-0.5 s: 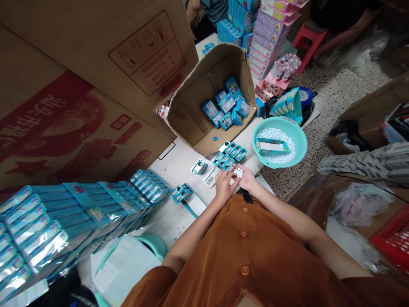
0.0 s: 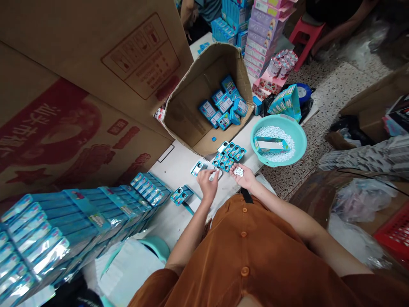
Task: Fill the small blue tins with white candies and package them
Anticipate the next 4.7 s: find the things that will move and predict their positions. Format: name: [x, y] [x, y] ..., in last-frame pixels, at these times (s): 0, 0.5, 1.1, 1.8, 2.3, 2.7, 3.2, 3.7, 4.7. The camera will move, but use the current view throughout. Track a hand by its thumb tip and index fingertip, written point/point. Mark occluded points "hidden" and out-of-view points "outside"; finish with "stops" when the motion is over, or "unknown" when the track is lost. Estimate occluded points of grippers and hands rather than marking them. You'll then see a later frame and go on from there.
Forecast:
small blue tin: [199, 167] [199, 167] [199, 167] [199, 167] [199, 167] [199, 167] [199, 167] [199, 167] [181, 199]
left hand: [218, 171]/[217, 172] [202, 169]/[198, 166] [201, 181]/[200, 179] [235, 179]/[232, 177] [226, 179]/[226, 177] [197, 167]/[197, 166] [194, 173]/[190, 170] [197, 171]/[190, 167] [188, 210]/[186, 204]
right hand: [238, 164]/[236, 163] [239, 164]/[237, 163] [237, 164]/[234, 163] [234, 167]/[230, 166] [233, 169]/[229, 168] [235, 168]/[231, 167] [236, 166]/[232, 165] [236, 166]/[232, 164] [241, 169]/[238, 167]

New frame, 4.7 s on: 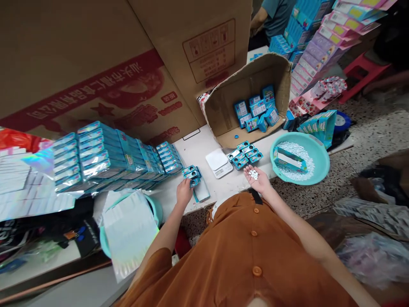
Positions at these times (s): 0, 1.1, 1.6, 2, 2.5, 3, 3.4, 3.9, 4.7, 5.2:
small blue tin: hidden hidden hidden hidden [249, 182] [235, 175] [216, 157] stops
handful of white candies: [253, 174] [263, 177] [266, 178] [269, 181] [272, 183] [270, 183] [267, 183] [267, 183] [265, 181] [265, 180]
left hand: [192, 187]/[193, 181] [195, 181]/[191, 172] [238, 171]/[239, 166] [249, 180]/[245, 178] [252, 187]/[254, 178] [233, 179]/[233, 173] [217, 161]/[215, 156] [215, 165]/[209, 155] [214, 173]/[207, 164] [218, 160]/[217, 154]
right hand: [254, 168]/[251, 165] [263, 171]/[260, 169] [266, 173]/[265, 170] [269, 176]/[270, 174] [272, 178]/[273, 175] [270, 178]/[271, 175] [268, 177]/[268, 174] [267, 178]/[268, 174] [267, 176]/[266, 173] [266, 176]/[265, 173]

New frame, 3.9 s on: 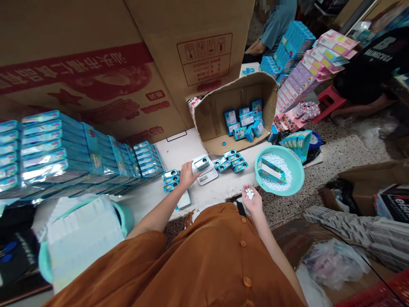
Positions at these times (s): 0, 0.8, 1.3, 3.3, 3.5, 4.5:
small blue tin: [202, 164] [202, 164] [203, 163] [271, 149] [268, 152] [173, 194]
left hand: [200, 172]/[194, 161] [198, 180]/[191, 170] [203, 167]/[203, 161] [272, 154]/[269, 145] [267, 158]/[264, 148] [172, 199]/[171, 192]

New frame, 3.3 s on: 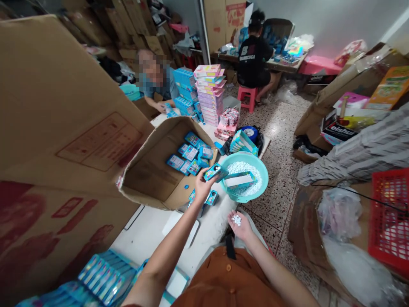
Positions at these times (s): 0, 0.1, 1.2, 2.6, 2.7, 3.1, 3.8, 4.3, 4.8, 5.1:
small blue tin: [212, 172] [210, 178] [155, 295] [152, 291] [152, 291] [152, 291] [152, 291] [152, 291] [152, 291] hidden
small blue tin: hidden hidden hidden [187, 214] [187, 213] [187, 210] [207, 234] [202, 236] [209, 240] [176, 232]
handful of white candies: [237, 220] [236, 217] [227, 218] [226, 219] [229, 219] [234, 219] stops
left hand: [217, 175]/[212, 168] [215, 182]/[208, 175] [160, 301]/[154, 293] [188, 231]/[177, 219] [189, 220]/[188, 206] [189, 218]/[190, 206] [207, 245]/[208, 235] [200, 246]/[207, 236] [207, 240]/[208, 238] [179, 237]/[174, 233]
right hand: [236, 212]/[235, 211] [234, 211]/[234, 210] [225, 213]/[220, 212] [224, 213]/[220, 212] [228, 213]/[224, 211] [232, 213]/[230, 211] stops

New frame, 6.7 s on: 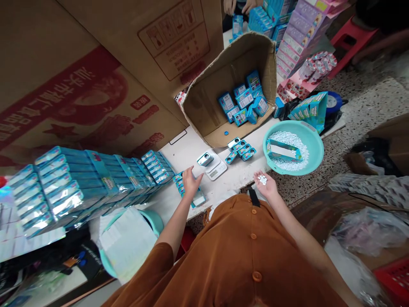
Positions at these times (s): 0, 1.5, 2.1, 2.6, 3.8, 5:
small blue tin: [205, 159] [281, 132] [279, 134] [241, 153] [204, 161] [210, 155]
handful of white candies: [262, 179] [292, 168] [289, 172] [287, 172] [288, 176] [287, 179]
left hand: [202, 174]/[194, 166] [280, 136]/[282, 128] [280, 139]/[280, 131] [243, 160]/[237, 151] [204, 171]/[192, 163] [213, 158]/[208, 153]
right hand: [263, 174]/[261, 172] [295, 164]/[298, 161] [292, 169]/[295, 165] [289, 168]/[291, 164] [291, 172]/[291, 168] [290, 175]/[291, 171]

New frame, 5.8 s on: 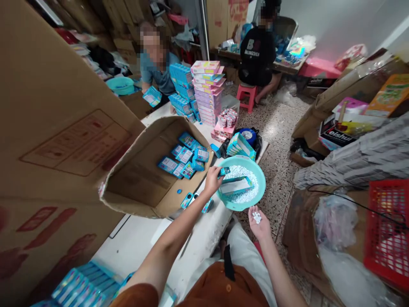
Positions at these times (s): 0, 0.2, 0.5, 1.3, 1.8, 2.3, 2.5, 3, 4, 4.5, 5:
small blue tin: [224, 171] [225, 169] [221, 172] [194, 207] [150, 251] [156, 241] [158, 242] [157, 241] [157, 241] [172, 224] [220, 182]
handful of white candies: [257, 217] [258, 213] [257, 213] [252, 214] [247, 210] [250, 214] [250, 216] [243, 218] [246, 218] [253, 222] [260, 225]
left hand: [223, 175]/[224, 167] [224, 175]/[225, 168] [222, 175]/[222, 167] [197, 213]/[189, 206] [157, 251]/[147, 251] [161, 244]/[153, 239] [164, 250]/[147, 246] [164, 272]/[150, 269] [164, 245]/[153, 239] [179, 227]/[171, 216] [219, 186]/[219, 177]
right hand: [258, 211]/[258, 206] [259, 209]/[259, 204] [258, 208]/[258, 203] [251, 208]/[250, 204] [247, 205]/[244, 202] [251, 209]/[248, 206] [250, 211]/[247, 207] [243, 213]/[240, 209] [247, 213]/[245, 209] unknown

